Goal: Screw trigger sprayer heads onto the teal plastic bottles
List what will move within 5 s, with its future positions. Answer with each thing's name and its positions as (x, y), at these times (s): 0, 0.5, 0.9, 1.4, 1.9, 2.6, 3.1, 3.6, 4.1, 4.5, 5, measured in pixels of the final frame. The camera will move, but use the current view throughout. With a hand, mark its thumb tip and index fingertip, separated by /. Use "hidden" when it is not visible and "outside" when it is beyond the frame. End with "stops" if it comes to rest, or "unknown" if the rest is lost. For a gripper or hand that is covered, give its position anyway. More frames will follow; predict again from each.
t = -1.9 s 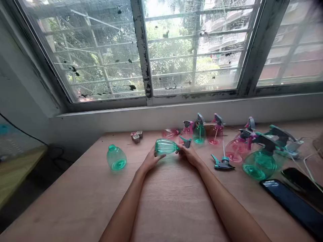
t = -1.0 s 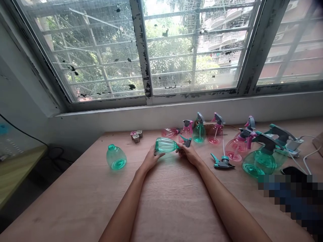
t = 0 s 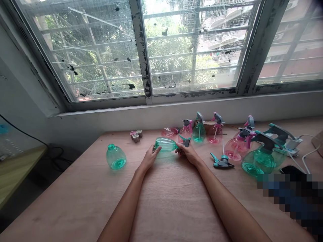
teal spray bottle with trigger head: (168, 145) (168, 145) (168, 145) (169, 143) (169, 145) (166, 149) (171, 148) (164, 142) (163, 136) stops
teal plastic bottle: (116, 158) (116, 158) (116, 158) (116, 158) (116, 158) (116, 158) (116, 158) (116, 158) (116, 158) (116, 158) (129, 150)
left hand: (161, 148)/(162, 144) (161, 148)/(161, 146) (161, 148)/(161, 145) (161, 148)/(161, 144) (161, 148)/(155, 137) (165, 153)/(159, 143) (172, 156)/(164, 141) (164, 146)/(161, 142) (165, 146)/(160, 138) (146, 153)/(130, 142) (133, 152)/(124, 148)
right hand: (178, 143)/(179, 147) (177, 143)/(179, 146) (178, 143)/(179, 147) (178, 142)/(179, 147) (180, 141)/(179, 147) (177, 142)/(177, 149) (181, 140)/(184, 138) (177, 148)/(177, 142) (189, 164)/(188, 155) (212, 165)/(215, 158) (212, 162)/(218, 156)

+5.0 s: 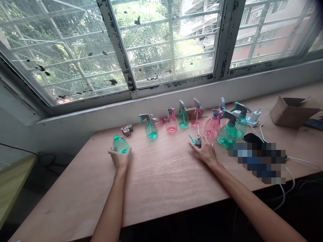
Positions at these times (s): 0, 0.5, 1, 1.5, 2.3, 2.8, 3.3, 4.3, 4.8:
teal plastic bottle: (121, 145) (155, 144) (157, 139) (158, 136) (159, 136) (158, 136) (161, 137) stops
grey and teal trigger sprayer head: (197, 142) (202, 142) (194, 135) (192, 131) (189, 132) (191, 132) (178, 134) (181, 132) (181, 133)
left hand: (125, 146)/(115, 143) (152, 152)/(152, 138) (154, 148)/(157, 134) (157, 144)/(157, 132) (156, 144)/(158, 132) (157, 143)/(157, 131) (162, 141)/(155, 129) (164, 145)/(155, 132) (162, 143)/(156, 132)
right hand: (192, 142)/(196, 136) (214, 131)/(199, 140) (206, 125)/(192, 132) (202, 121)/(191, 128) (199, 121)/(188, 129) (200, 121)/(190, 129) (174, 138)/(175, 135) stops

